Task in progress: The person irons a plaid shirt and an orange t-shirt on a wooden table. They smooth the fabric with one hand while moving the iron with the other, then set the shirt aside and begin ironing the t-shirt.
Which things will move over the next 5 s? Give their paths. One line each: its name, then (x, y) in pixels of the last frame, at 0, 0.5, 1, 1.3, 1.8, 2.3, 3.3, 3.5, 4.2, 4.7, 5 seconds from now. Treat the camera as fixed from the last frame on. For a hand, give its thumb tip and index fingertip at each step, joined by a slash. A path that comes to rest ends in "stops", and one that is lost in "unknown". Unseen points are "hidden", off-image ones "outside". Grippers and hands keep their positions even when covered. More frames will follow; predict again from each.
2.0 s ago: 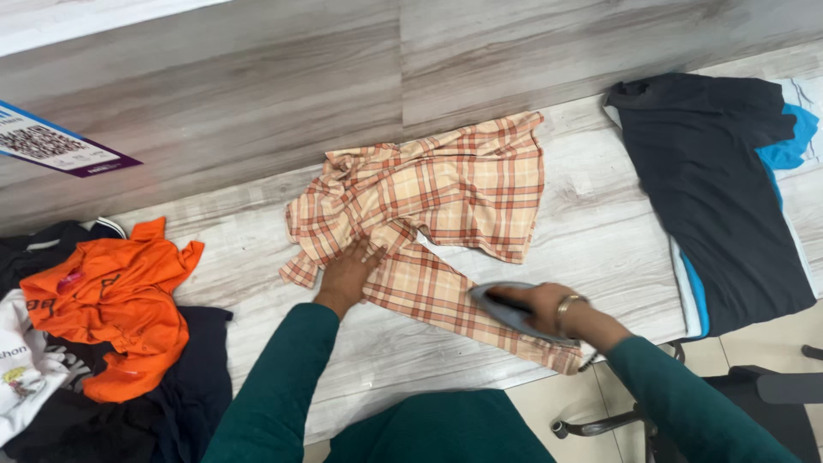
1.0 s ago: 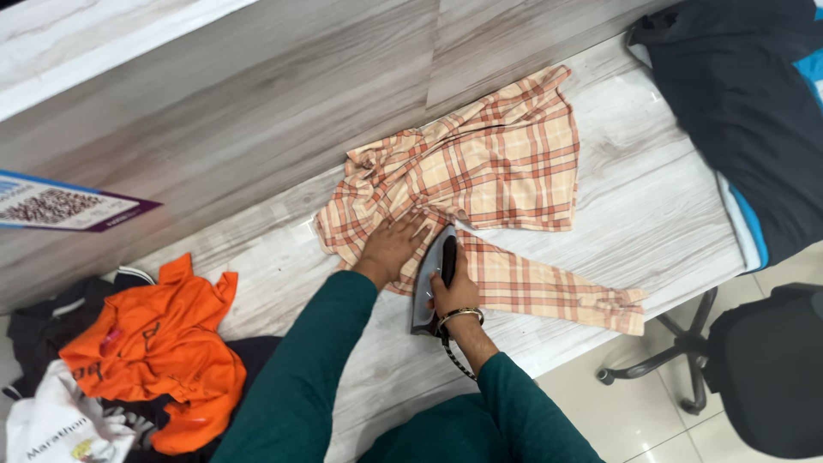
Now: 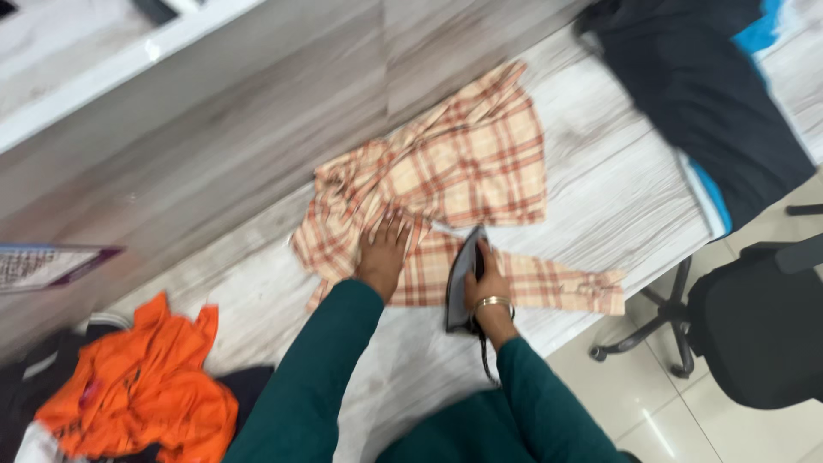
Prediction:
beige and red plaid shirt: (431, 193) (431, 193) (431, 193) (431, 193) (431, 193) (431, 193) (448, 230) (442, 243) (466, 228) stops
gray and black clothes iron: (467, 283) (512, 275) (539, 277) (551, 282) (572, 283) (611, 296) (528, 268) (555, 262) (446, 302) (396, 309) (374, 324)
left hand: (391, 261)/(410, 219) (390, 266)/(404, 225) (499, 282)/(494, 245) (525, 301)/(517, 260) (529, 308)/(517, 259) (514, 317)/(505, 264) (401, 379)/(401, 364) (441, 386)/(422, 351) (377, 329)/(355, 283) (349, 310)/(339, 271) (341, 318)/(338, 274)
right hand: (470, 273)/(486, 238) (516, 271)/(527, 238) (538, 279)/(550, 242) (551, 286)/(555, 249) (565, 286)/(574, 251) (615, 291)/(622, 256) (521, 269)/(501, 237) (557, 259)/(541, 224) (449, 297)/(432, 253) (391, 310)/(374, 269) (365, 326)/(352, 288)

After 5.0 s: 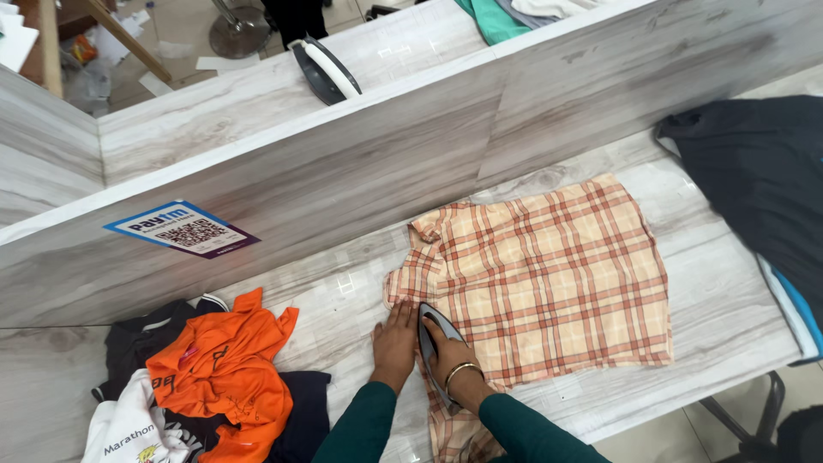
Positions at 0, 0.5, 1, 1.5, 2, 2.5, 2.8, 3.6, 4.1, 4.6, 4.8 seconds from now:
gray and black clothes iron: (440, 354) (486, 351) (537, 342) (566, 342) (581, 333) (595, 331) (587, 342) (627, 332) (623, 339) (602, 347) (632, 338)
left hand: (408, 346)/(413, 304) (434, 367)/(412, 310) (443, 349)/(430, 314) (505, 382)/(481, 316) (505, 383)/(477, 319) (543, 379)/(508, 319) stops
right hand: (432, 354)/(426, 316) (481, 347)/(475, 307) (535, 339)/(525, 302) (563, 336)/(555, 298) (581, 328)/(574, 291) (592, 327)/(582, 289) (585, 338)/(572, 299) (625, 328)/(617, 289) (622, 334)/(610, 296) (599, 343)/(587, 305) (628, 331)/(625, 291)

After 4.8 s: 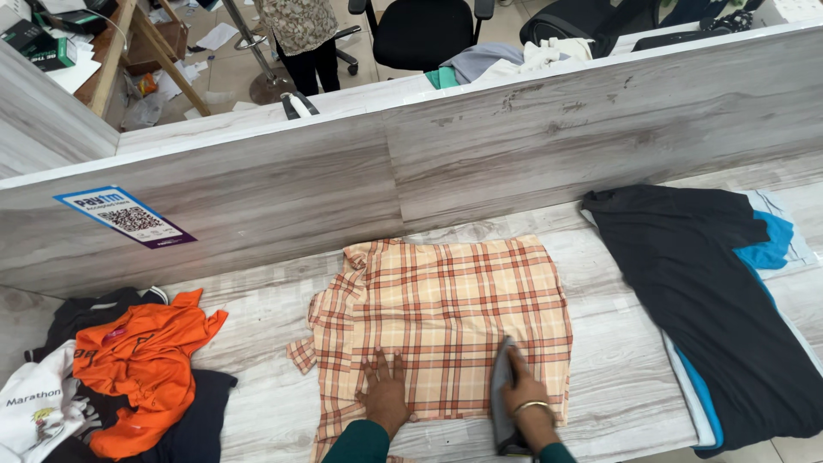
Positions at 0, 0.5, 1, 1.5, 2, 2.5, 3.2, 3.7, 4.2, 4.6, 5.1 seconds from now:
gray and black clothes iron: (509, 392) (472, 381) (532, 390) (530, 394) (487, 388) (513, 395) (504, 399) (529, 390) (549, 397) (513, 412) (526, 405)
left hand: (415, 420)/(397, 350) (412, 405)/(416, 366) (411, 413)/(431, 366) (432, 434)/(429, 380) (466, 452)/(466, 400) (462, 452)/(471, 405) stops
right hand: (506, 384)/(512, 346) (468, 376)/(466, 341) (523, 378)/(525, 344) (531, 385)/(527, 347) (484, 383)/(477, 348) (509, 393)/(501, 353) (504, 396)/(494, 356) (522, 388)/(516, 349) (546, 392)/(543, 352) (507, 405)/(504, 363) (520, 401)/(518, 359)

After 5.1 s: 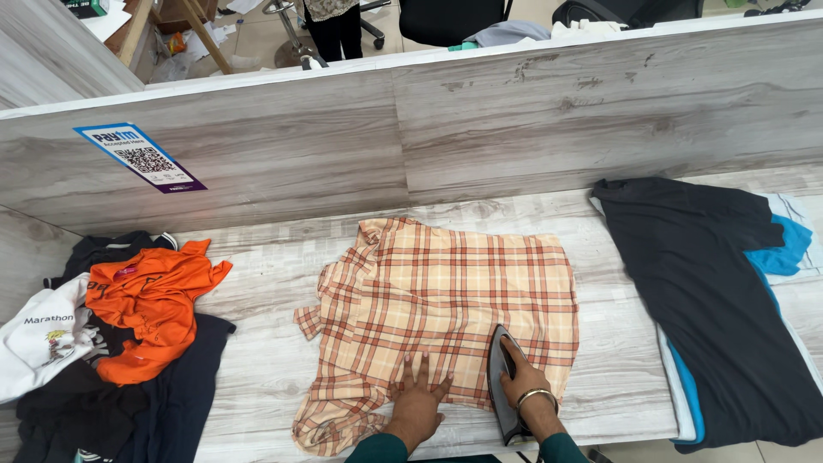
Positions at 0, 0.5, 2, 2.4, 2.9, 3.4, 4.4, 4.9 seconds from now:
beige and red plaid shirt: (445, 318) (445, 318) (441, 327) (435, 333) stops
gray and black clothes iron: (508, 382) (502, 376) (480, 369) (476, 371) (462, 357) (480, 345) (442, 334) (479, 299)
left hand: (442, 421)/(453, 379) (442, 420)/(454, 379) (348, 365)/(340, 334) (339, 371)/(335, 330) (354, 371)/(362, 336) (365, 377)/(381, 332) (403, 360)/(400, 308) (393, 378)/(376, 319)
right hand: (503, 377)/(505, 338) (494, 374)/(494, 335) (479, 369)/(473, 330) (477, 368)/(473, 329) (459, 355)/(455, 317) (480, 340)/(483, 306) (441, 338)/(422, 313) (474, 288)/(467, 261)

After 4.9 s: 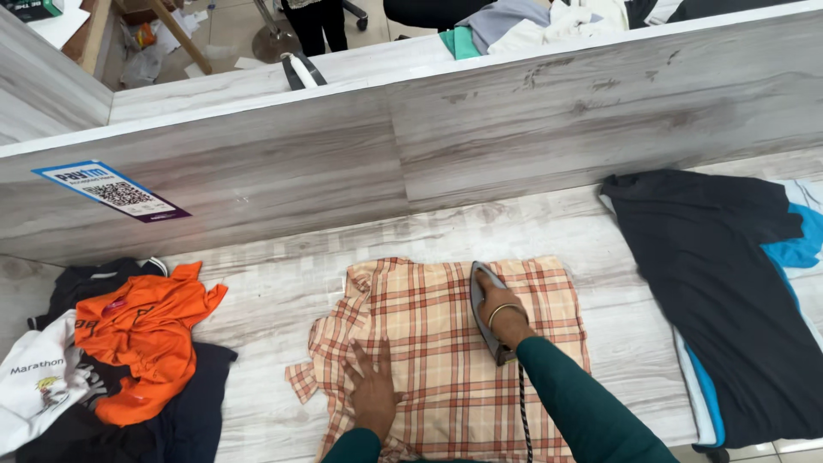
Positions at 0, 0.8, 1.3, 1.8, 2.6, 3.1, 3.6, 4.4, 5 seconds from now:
beige and red plaid shirt: (447, 356) (447, 356) (440, 355) (436, 332) (436, 335) (442, 335) (396, 364) (382, 363) (397, 358)
gray and black clothes iron: (491, 311) (452, 324) (449, 317) (464, 343) (449, 328) (450, 318) (422, 339) (424, 349) (430, 348)
left hand: (404, 396)/(383, 334) (365, 370)/(353, 341) (350, 263)/(356, 289) (424, 347)/(433, 348) (432, 267)/(434, 240) (364, 361)/(365, 332) (315, 449)/(300, 437) (360, 358)/(348, 309) (384, 311)/(330, 300)
right hand: (486, 300)/(477, 270) (449, 318)/(446, 281) (452, 317)/(447, 280) (460, 332)/(454, 303) (445, 317)/(444, 281) (447, 319)/(442, 281) (422, 342)/(412, 303) (415, 339)/(420, 316) (474, 221)/(490, 214)

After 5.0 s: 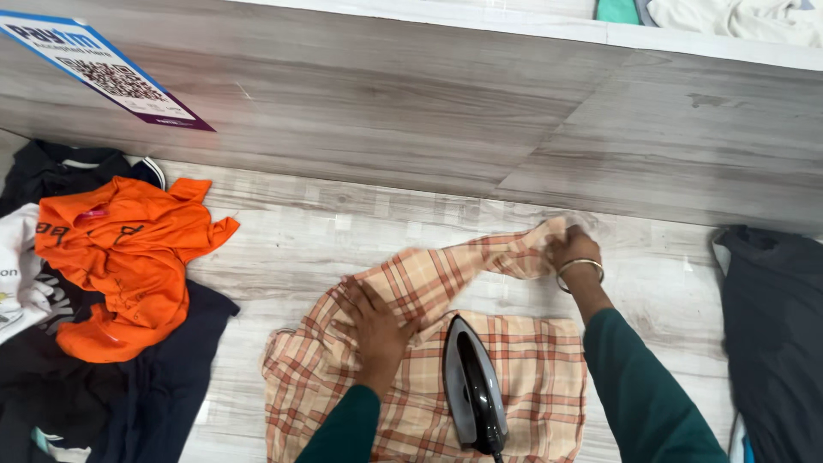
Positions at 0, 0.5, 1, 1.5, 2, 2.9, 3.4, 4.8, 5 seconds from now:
gray and black clothes iron: (472, 383) (472, 383) (457, 392) (372, 299) (405, 299) (383, 300) (412, 290) (485, 280) (496, 281)
left hand: (423, 318)/(361, 285) (425, 332)/(363, 282) (400, 331)/(345, 290) (393, 348)/(332, 293) (383, 343)/(360, 300) (375, 320)/(329, 276) (377, 347)/(329, 280) (422, 358)/(397, 274) (419, 364)/(396, 278)
right hand: (549, 237)/(569, 234) (551, 246)/(575, 234) (463, 389)/(473, 340) (382, 328)/(367, 260) (415, 314)/(411, 249) (362, 317)/(350, 265) (410, 292)/(412, 244) (482, 285)/(485, 243) (497, 293)/(502, 244)

